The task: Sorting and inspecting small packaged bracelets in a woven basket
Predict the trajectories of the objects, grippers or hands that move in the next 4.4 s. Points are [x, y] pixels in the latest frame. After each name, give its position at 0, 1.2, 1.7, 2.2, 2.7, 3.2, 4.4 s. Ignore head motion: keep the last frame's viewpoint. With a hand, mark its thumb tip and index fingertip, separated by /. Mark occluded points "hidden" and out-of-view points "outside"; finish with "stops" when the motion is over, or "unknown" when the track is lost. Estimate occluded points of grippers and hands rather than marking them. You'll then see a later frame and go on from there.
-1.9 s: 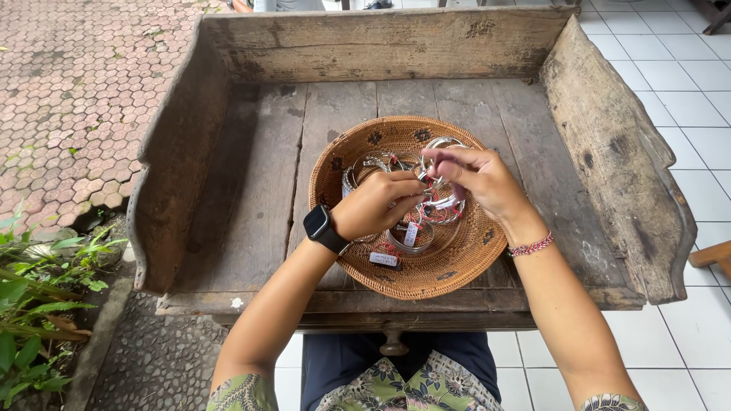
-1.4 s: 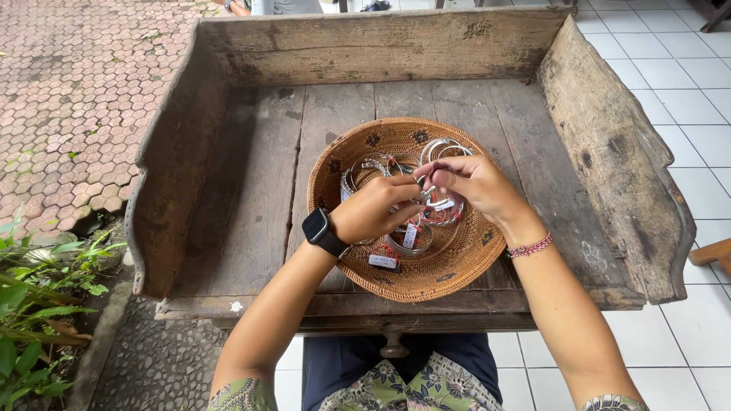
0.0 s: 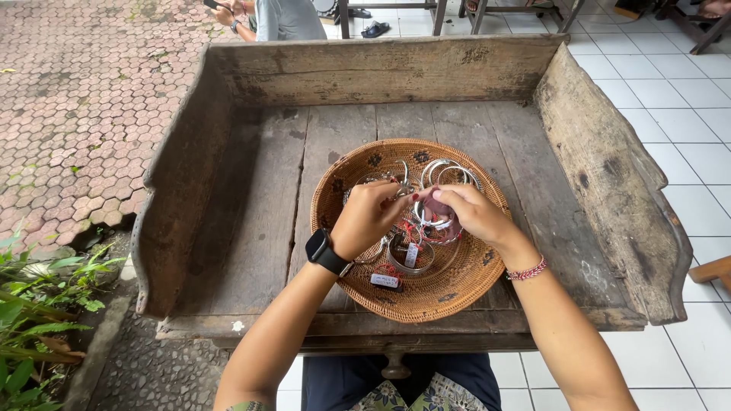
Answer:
maroon polishing cloth: [436, 205] [431, 217] [433, 220] [428, 218] [454, 192] [425, 198] [437, 239]
silver bracelet with charm: [411, 196] [406, 194] [408, 194] [406, 201] [419, 207] [414, 207] [420, 237]
left hand: [407, 198]/[405, 204] [402, 200]/[403, 200] [402, 200]/[406, 199] [407, 208]/[409, 204] [415, 223]/[418, 226] [417, 214]/[416, 218] [427, 248]/[421, 264]
right hand: [430, 183]/[422, 213] [425, 198]/[420, 202] [427, 197]/[428, 191] [427, 201]/[418, 203] [470, 161]/[464, 161] [436, 189]/[421, 195] [430, 237]/[433, 256]

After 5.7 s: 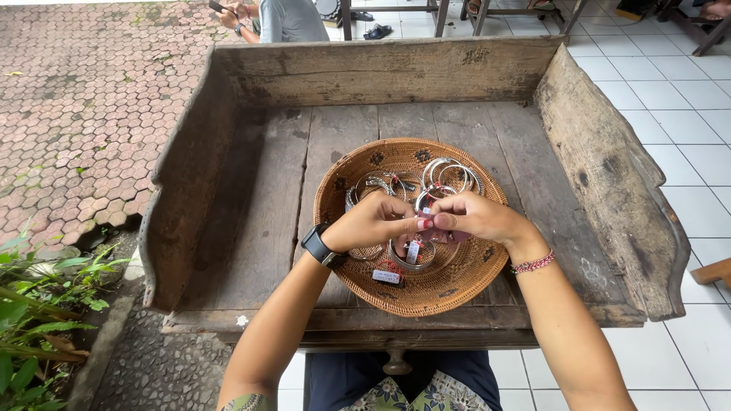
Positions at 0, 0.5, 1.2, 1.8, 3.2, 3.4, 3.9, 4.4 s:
maroon polishing cloth: [445, 228] [443, 225] [440, 218] [436, 216] [432, 200] [432, 194] [433, 193] [428, 196]
right hand: [429, 222]/[434, 239] [431, 226]/[426, 232] [431, 217]/[426, 224] [429, 219]/[424, 226] [434, 195]/[427, 207] [441, 182]/[432, 202] [445, 181]/[433, 197] [434, 190]/[425, 202]

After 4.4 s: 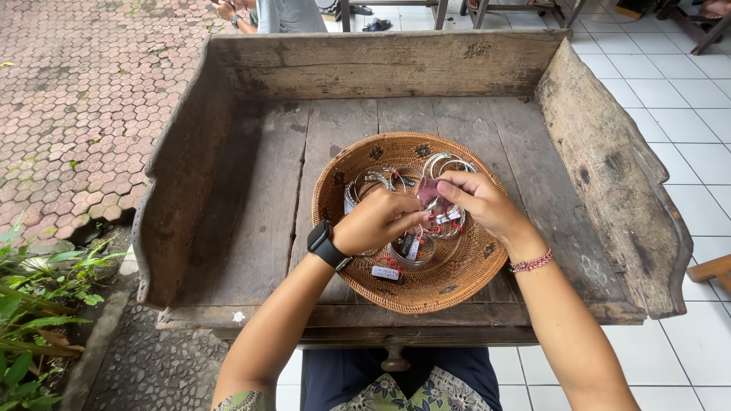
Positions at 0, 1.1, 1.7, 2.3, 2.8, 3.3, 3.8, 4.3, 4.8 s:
maroon polishing cloth: [429, 192] [429, 191] [432, 196] [428, 196] [430, 194] [432, 192] [432, 194] [443, 186] [437, 187]
silver bracelet with charm: [431, 205] [434, 211] [428, 214] [431, 214] [432, 210] [433, 209] [432, 211] [446, 207] [435, 207]
left hand: [430, 214]/[425, 227] [432, 217]/[424, 230] [428, 215]/[418, 228] [429, 216]/[423, 226] [429, 217]/[422, 229] [427, 214]/[420, 226] [428, 215]/[422, 225] [432, 227]/[440, 218] [428, 216]/[431, 217]
right hand: [436, 185]/[427, 198] [431, 190]/[425, 202] [421, 212]/[419, 207] [426, 198]/[423, 206] [428, 190]/[421, 207] [435, 190]/[428, 205] [430, 197]/[428, 209] [454, 185]/[435, 198] [433, 197]/[425, 190]

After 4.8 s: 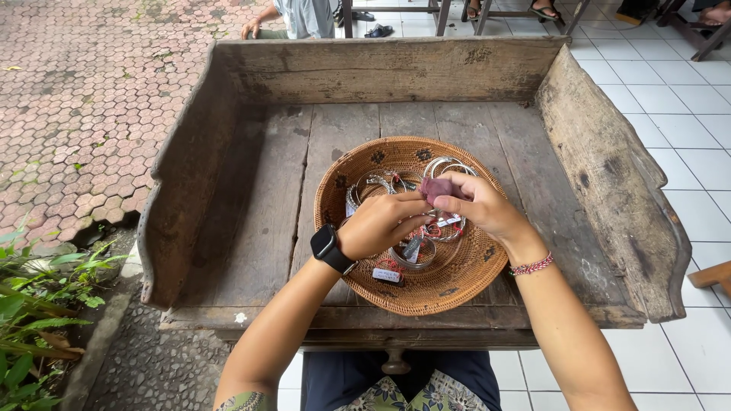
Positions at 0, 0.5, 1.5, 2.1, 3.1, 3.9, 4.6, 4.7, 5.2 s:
maroon polishing cloth: [437, 190] [436, 185] [444, 193] [451, 177] [452, 183] [456, 199] [418, 184] [424, 188] [438, 182]
silver bracelet with charm: [435, 210] [438, 205] [441, 207] [432, 194] [420, 188] [419, 189] [417, 200] [416, 200] [426, 194]
left hand: [429, 218]/[431, 219] [427, 217]/[428, 222] [432, 220]/[431, 226] [422, 208]/[428, 216] [420, 202]/[413, 213] [419, 203]/[413, 210] [421, 210]/[418, 212] [420, 208]/[416, 212] [422, 201]/[423, 206]
right hand: [434, 200]/[425, 193] [444, 179]/[422, 186] [454, 184]/[436, 193] [464, 162]/[444, 172] [450, 187]/[435, 175] [440, 180]/[443, 179] [432, 186]/[418, 185] [426, 199]/[416, 194] [430, 190]/[433, 190]

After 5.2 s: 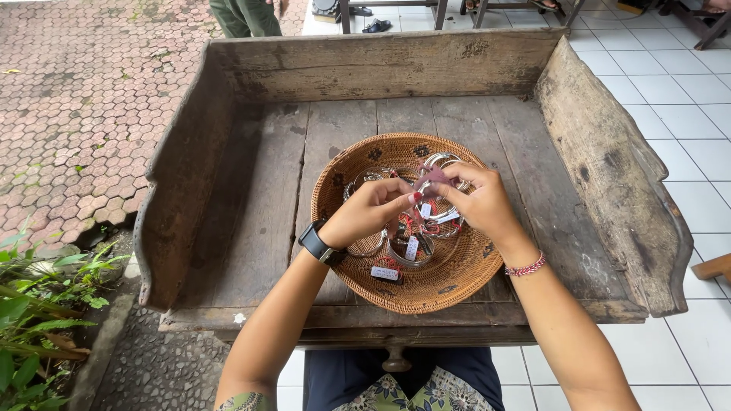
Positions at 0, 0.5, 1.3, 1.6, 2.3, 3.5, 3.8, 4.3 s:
maroon polishing cloth: [435, 178] [430, 184] [433, 175] [437, 186] [432, 204] [441, 218] stops
silver bracelet with charm: [424, 191] [421, 196] [413, 193] [411, 193] [414, 204] [420, 212] [420, 207] [422, 213]
left hand: [419, 198]/[421, 203] [420, 206]/[418, 208] [414, 204]/[414, 201] [414, 203]/[414, 201] [418, 214]/[422, 212] [420, 221]/[427, 218] [418, 216]/[424, 214] [419, 221]/[424, 220]
right hand: [428, 187]/[431, 186] [425, 193]/[434, 192] [436, 177]/[427, 179] [443, 175]/[433, 190] [429, 200]/[429, 207] [431, 208]/[434, 213] [438, 202]/[439, 207] [441, 210]/[440, 215]

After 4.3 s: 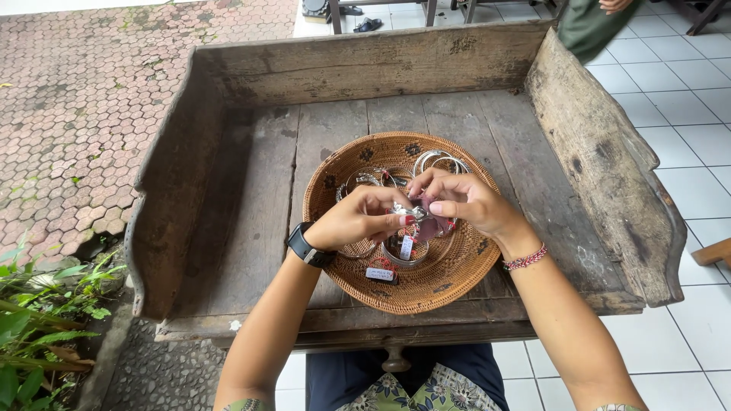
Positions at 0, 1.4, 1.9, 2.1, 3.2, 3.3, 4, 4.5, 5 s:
maroon polishing cloth: [433, 219] [430, 222] [429, 218] [429, 217] [428, 216] [429, 221] [428, 222] [431, 219] [422, 196]
right hand: [430, 208]/[429, 213] [421, 215]/[424, 219] [426, 206]/[428, 211] [428, 207]/[428, 213] [427, 207]/[427, 213] [425, 209]/[427, 215] [424, 209]/[424, 216] [424, 207]/[424, 213] [425, 195]/[419, 202]

